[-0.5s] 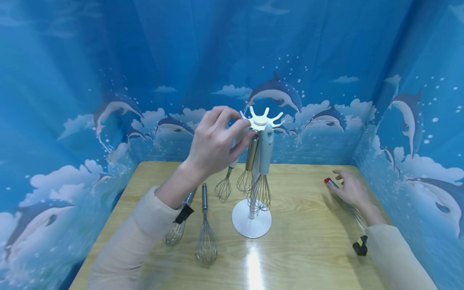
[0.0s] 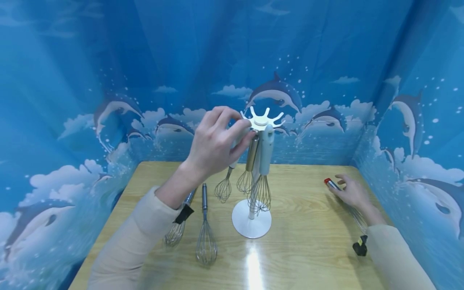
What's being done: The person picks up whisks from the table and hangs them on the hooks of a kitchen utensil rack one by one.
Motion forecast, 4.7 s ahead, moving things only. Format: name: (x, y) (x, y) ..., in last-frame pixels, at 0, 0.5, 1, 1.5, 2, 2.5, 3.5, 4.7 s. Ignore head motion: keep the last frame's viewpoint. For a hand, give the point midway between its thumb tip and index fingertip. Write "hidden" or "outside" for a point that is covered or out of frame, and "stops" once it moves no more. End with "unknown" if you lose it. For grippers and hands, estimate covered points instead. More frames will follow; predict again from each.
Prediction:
steel whisk with red cap: (350, 207) (350, 207) (350, 207) (347, 206) (344, 207) (345, 206) (336, 196) (329, 187)
right hand: (332, 181) (333, 184) (333, 185) (331, 186) (328, 187) (327, 186) (317, 177) (305, 164)

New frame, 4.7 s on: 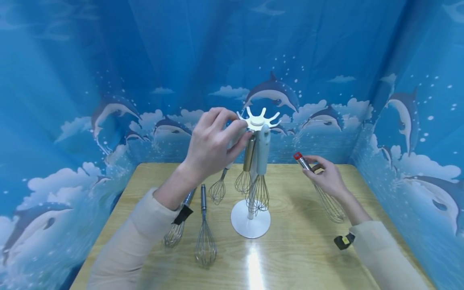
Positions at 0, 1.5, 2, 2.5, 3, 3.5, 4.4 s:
steel whisk with red cap: (319, 186) (302, 176) (299, 172) (297, 168) (298, 164) (297, 162) (301, 163)
right hand: (303, 163) (290, 153) (290, 150) (292, 145) (292, 139) stops

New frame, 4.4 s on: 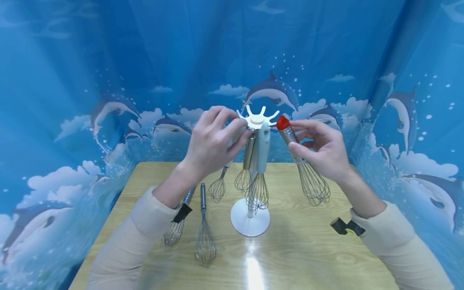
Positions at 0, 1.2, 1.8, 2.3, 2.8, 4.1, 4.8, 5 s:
steel whisk with red cap: (301, 161) (293, 163) (279, 162) (275, 161) stops
right hand: (290, 135) (283, 137) (276, 137) (274, 138) (273, 138) (279, 128) (273, 123) (274, 121)

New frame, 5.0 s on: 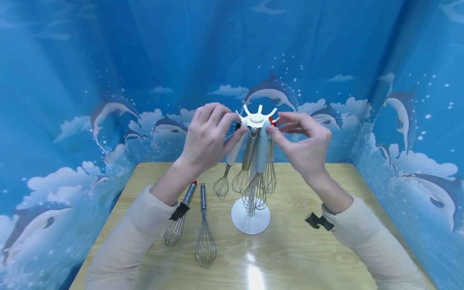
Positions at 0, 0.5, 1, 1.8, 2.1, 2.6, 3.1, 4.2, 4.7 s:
left hand: (241, 124) (245, 127) (249, 131) (258, 137) (262, 139) (264, 139) (248, 129) (251, 131) (255, 133)
right hand: (273, 121) (277, 119) (280, 118) stops

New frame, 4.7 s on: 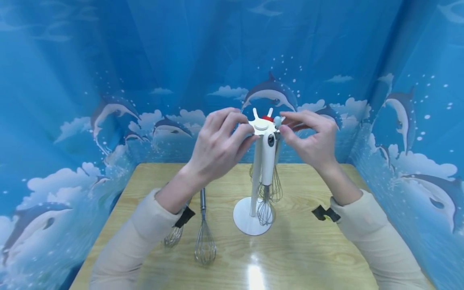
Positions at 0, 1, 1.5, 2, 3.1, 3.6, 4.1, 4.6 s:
left hand: (253, 134) (242, 138) (227, 153) (222, 174) (210, 199) (207, 197) (206, 201) (205, 205)

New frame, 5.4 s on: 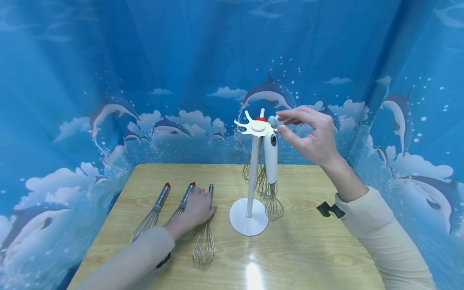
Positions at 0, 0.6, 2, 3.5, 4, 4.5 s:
all-steel whisk with hanging loop: (207, 223) (207, 224) (207, 218) (214, 203) (219, 200) (221, 200)
left hand: (210, 204) (210, 205) (212, 201) (218, 187) (222, 186) (225, 185)

